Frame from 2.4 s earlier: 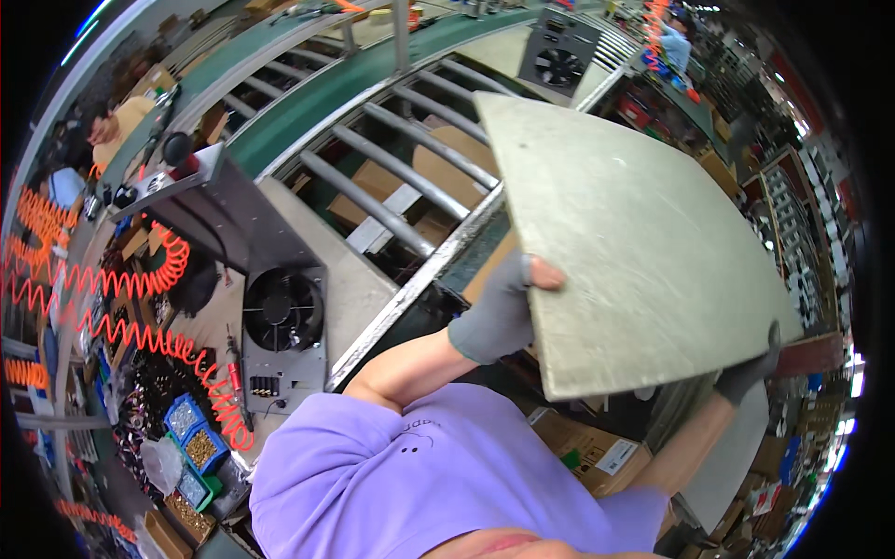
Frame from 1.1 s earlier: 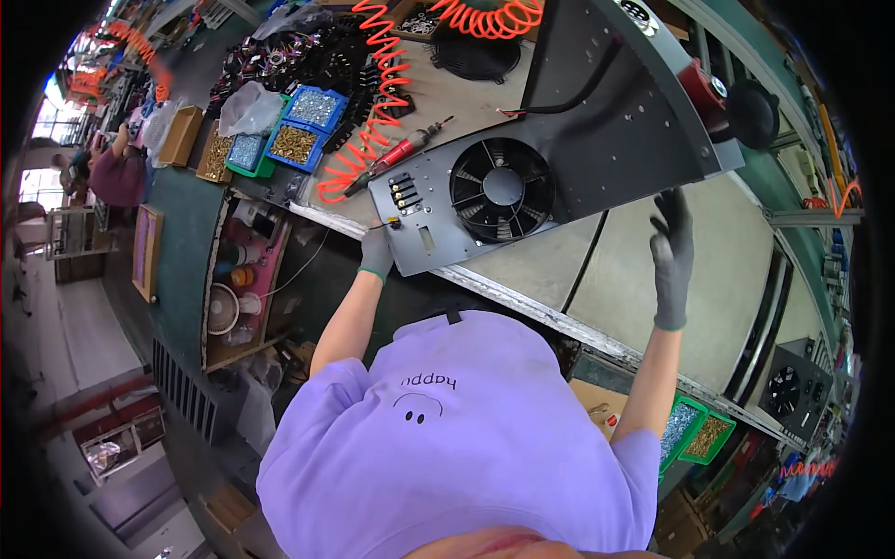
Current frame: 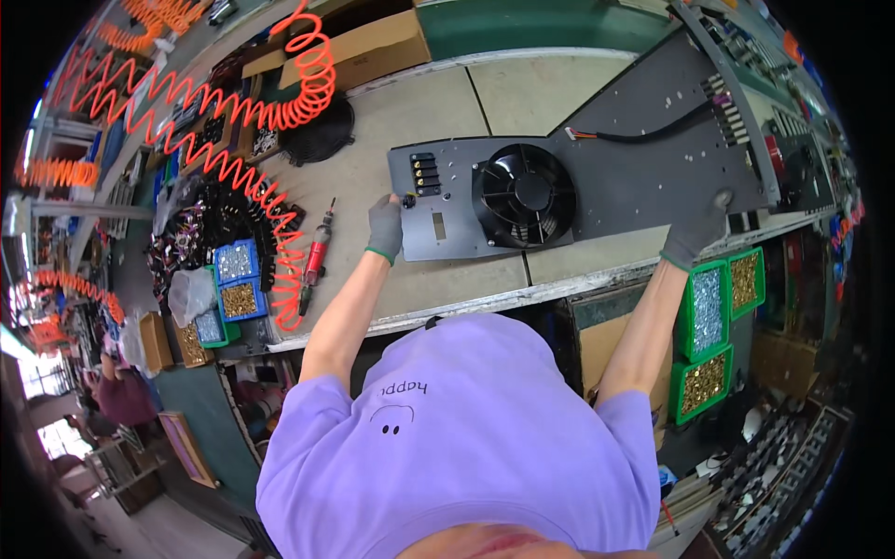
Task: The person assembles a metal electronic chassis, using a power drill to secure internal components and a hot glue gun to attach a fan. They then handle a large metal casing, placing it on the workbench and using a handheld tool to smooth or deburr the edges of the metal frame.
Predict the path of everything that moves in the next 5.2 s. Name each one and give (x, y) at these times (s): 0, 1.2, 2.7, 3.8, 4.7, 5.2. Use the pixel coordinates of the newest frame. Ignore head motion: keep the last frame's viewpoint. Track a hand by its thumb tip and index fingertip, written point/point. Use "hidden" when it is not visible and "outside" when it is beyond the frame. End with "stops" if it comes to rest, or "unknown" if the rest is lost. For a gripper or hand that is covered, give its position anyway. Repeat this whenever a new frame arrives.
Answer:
gray metal chassis with black fan: (587, 182) (636, 179) (599, 153) (597, 149) (617, 160) (621, 176)
round white lid: hidden hidden (626, 492) (656, 481) (650, 487) (662, 484)
left hand: (396, 196)/(406, 200) (578, 118)/(600, 93) (539, 42)/(561, 30) (545, 49)/(573, 36) (572, 68)/(601, 54) (597, 90)/(620, 70)
right hand: (729, 194)/(719, 179) (707, 213)/(705, 213) (624, 490)/(630, 500) (647, 482)/(663, 487) (641, 476)/(637, 494) (650, 470)/(648, 485)

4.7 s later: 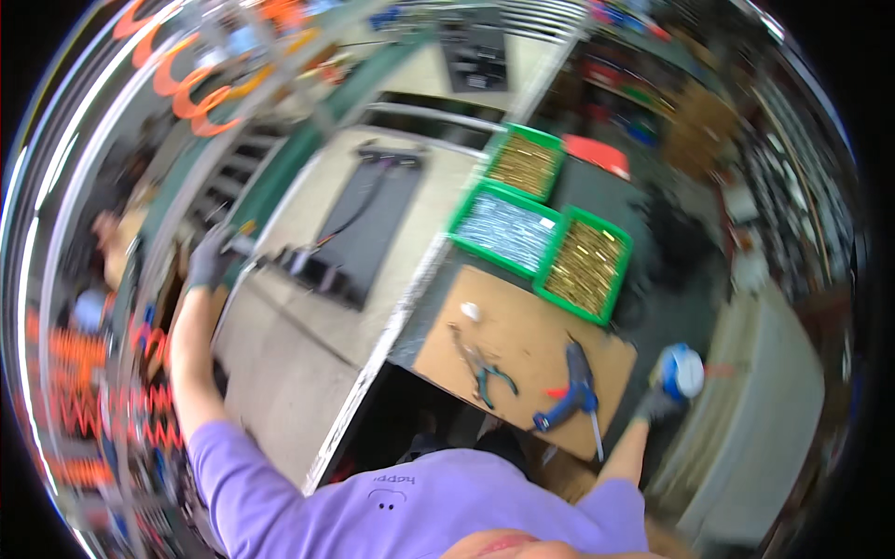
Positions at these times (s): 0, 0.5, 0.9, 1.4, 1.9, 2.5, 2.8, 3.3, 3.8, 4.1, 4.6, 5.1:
gray metal chassis with black fan: (336, 245) (338, 253) (313, 266) (285, 279) stops
round white lid: (688, 373) (687, 360) (691, 354) (317, 408) (190, 476) (179, 558) outside (136, 558) (118, 527) (117, 517) (114, 509) hidden
blue box holding a can and red brush: (677, 375) (667, 370) (656, 383) (260, 480) (175, 525) (169, 554) outside (142, 556) (125, 526) (124, 516) (121, 512) hidden
left hand: (231, 253)/(231, 230) (244, 250)/(238, 228) (254, 271)/(236, 250) (310, 477)/(277, 437) (205, 496)/(198, 499) outside/(188, 553) outside outside (125, 537)/(124, 529) (120, 529)/(124, 524) (124, 519)/(125, 521) (141, 534)/(143, 533)
right hand: (666, 378)/(683, 392) (657, 369)/(680, 376) (650, 376)/(691, 372) (329, 454)/(327, 413) (220, 492)/(200, 462) (208, 558)/(176, 540) outside/(182, 555) (199, 525)/(187, 508) (205, 514)/(198, 500) (205, 515)/(200, 502) (211, 518)/(208, 509) (198, 521)/(193, 511)

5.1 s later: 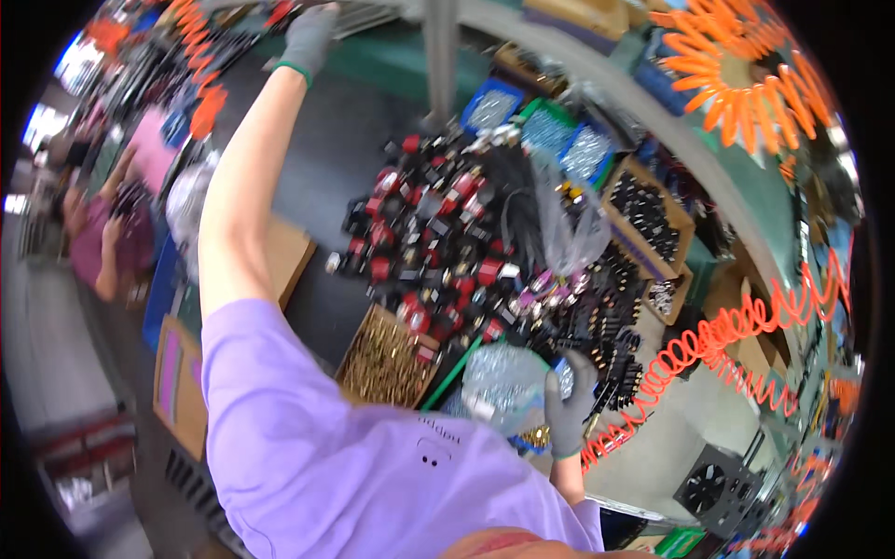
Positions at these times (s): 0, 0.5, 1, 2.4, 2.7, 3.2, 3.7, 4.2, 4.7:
bare L-shaped gray metal casing: hidden hidden hidden (283, 529) outside outside outside (289, 549) (313, 498)
bare L-shaped gray metal casing: hidden hidden hidden (267, 558) (265, 558) (271, 554) outside outside (209, 528)
left hand: (330, 9)/(329, 10) (329, 448)/(337, 440) (383, 550)/(386, 544) (265, 539)/(264, 544) (262, 538)/(266, 536) (268, 533)/(268, 531) outside outside (247, 510)/(245, 506)
right hand: (552, 375)/(568, 356) (467, 452)/(460, 438) (372, 545)/(367, 539) (290, 531)/(290, 521) outside/(292, 544) outside outside (318, 512)/(293, 502) (378, 464)/(371, 456)

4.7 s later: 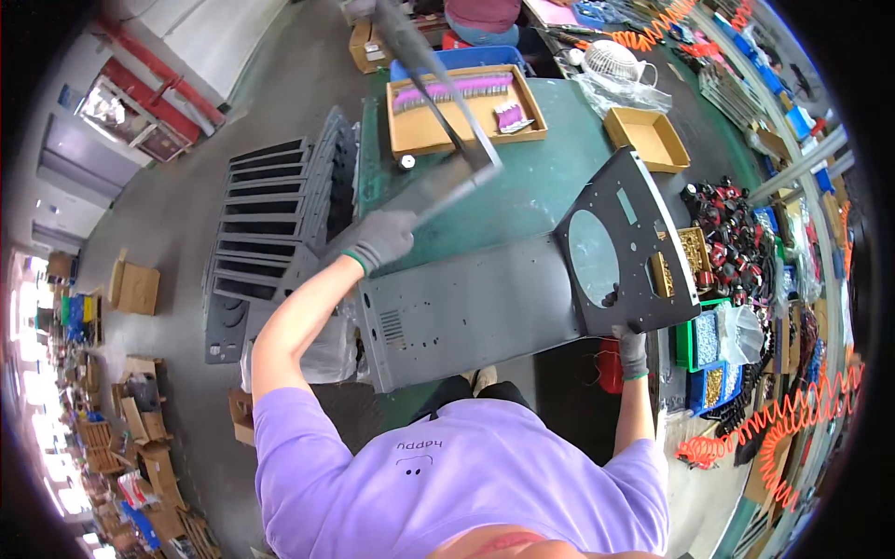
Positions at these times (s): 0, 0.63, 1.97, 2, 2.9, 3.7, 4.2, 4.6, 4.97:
bare L-shaped gray metal casing: (524, 293) (532, 306) (589, 254) stops
bare L-shaped gray metal casing: (441, 161) (491, 200) (491, 181) (492, 180) (503, 181) stops
red connector socket with black cap: hidden hidden hidden hidden (663, 312) (581, 291) (540, 271) (521, 291) (517, 309)
black connector socket with brass stud: hidden hidden hidden hidden hidden (714, 219) (639, 323) (566, 276) (567, 257)
left hand: (408, 231)/(408, 226) (474, 252)/(476, 243) (538, 208)/(529, 206) (539, 207)/(530, 207) (664, 295)/(668, 306) (571, 285)/(579, 284) (532, 260)/(538, 264) (527, 284)/(517, 280) (524, 313)/(511, 282)
right hand: (610, 322)/(617, 309) (614, 336)/(622, 321) (655, 266)/(658, 240) (656, 269)/(660, 241) (705, 271)/(708, 262) (713, 229)/(720, 211) (647, 335)/(634, 312) (567, 283)/(575, 258) (524, 286)/(511, 298)

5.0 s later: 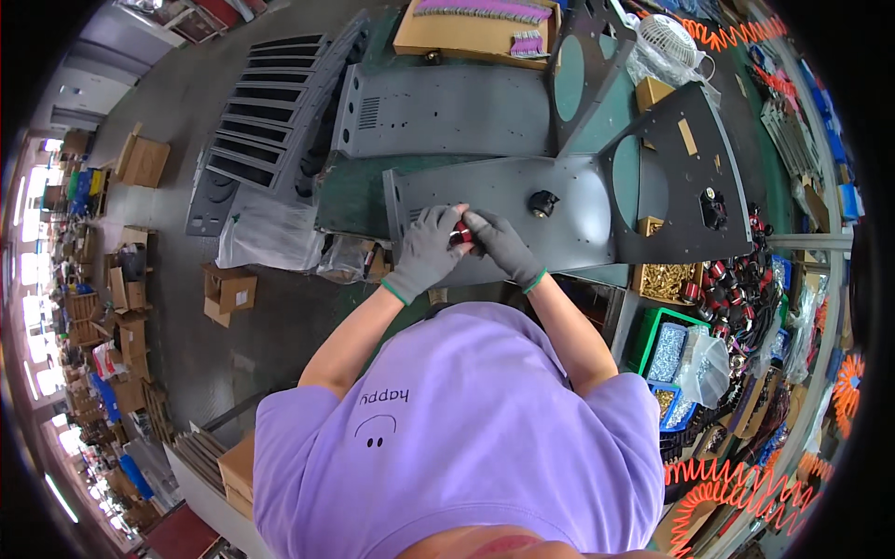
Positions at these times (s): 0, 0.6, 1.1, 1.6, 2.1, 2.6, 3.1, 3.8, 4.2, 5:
red connector socket with black cap: (460, 235) (453, 225) (384, 250) (366, 266) (393, 240) (404, 265) (403, 213) (445, 229) (434, 230) (429, 232)
black connector socket with brass stud: (432, 57) (432, 57) (432, 57) (443, 52) (544, 62) (557, 90) (568, 116) stops
black connector backing collar with nut: hidden (461, 226) (387, 245) (368, 261) (395, 234) (408, 260) (410, 213) (454, 226) (444, 225) (444, 229)
left hand: (466, 242)/(459, 205) (439, 209)/(447, 206) (366, 236)/(390, 239) (353, 255)/(370, 255) (376, 227)/(399, 227) (390, 250)/(410, 252) (395, 215)/(398, 208) (447, 238)/(450, 218) (439, 236)/(438, 216) (430, 235)/(428, 211)
right hand: (473, 213)/(460, 223) (455, 242)/(454, 207) (439, 94)/(460, 85) (438, 54)/(448, 60) (553, 63)/(550, 61) (565, 98)/(570, 101) (421, 196)/(426, 190) (468, 227)/(469, 194) (518, 123)/(532, 119) (444, 231)/(445, 212)

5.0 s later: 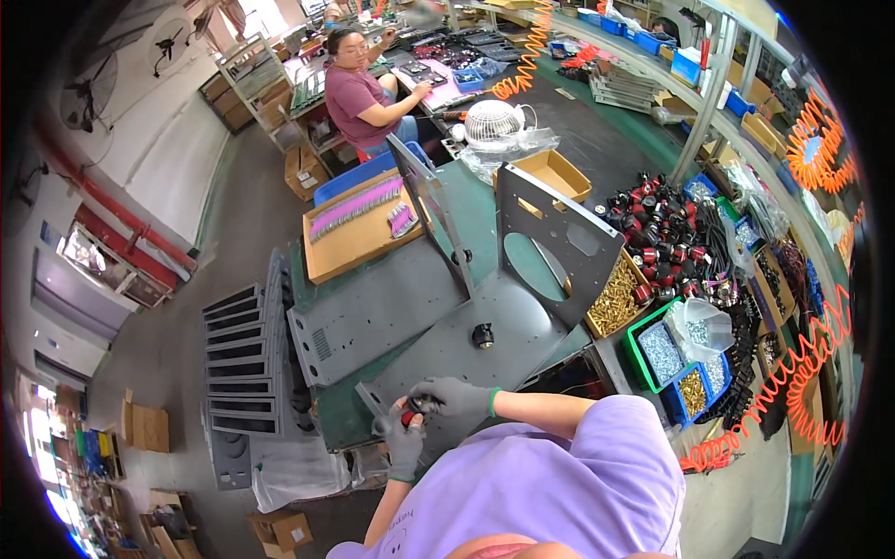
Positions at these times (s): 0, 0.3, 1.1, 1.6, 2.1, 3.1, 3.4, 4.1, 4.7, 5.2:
red connector socket with black cap: (411, 412) (409, 417) (402, 424) (407, 425) (407, 433) (401, 440) (364, 419) (373, 406) (379, 403) (372, 406)
black connector backing collar with nut: (421, 404) (418, 409) (411, 416) (416, 417) (416, 422) (421, 426) (417, 407) (402, 425) (403, 427) (387, 397)
left hand: (415, 414)/(403, 398) (415, 419)/(403, 403) (411, 427)/(398, 411) (415, 429)/(399, 414) (416, 436)/(399, 420) (406, 445)/(391, 428) (366, 421)/(364, 412) (374, 407)/(380, 402) (370, 406)/(370, 403) (382, 409)/(361, 403)
right hand: (420, 406)/(414, 391) (414, 411)/(403, 393) (409, 414)/(403, 406) (410, 417)/(408, 415) (412, 421)/(409, 414) (412, 426)/(415, 417) (407, 409)/(409, 402) (398, 431)/(400, 425) (398, 436)/(398, 426) (385, 402)/(378, 385)

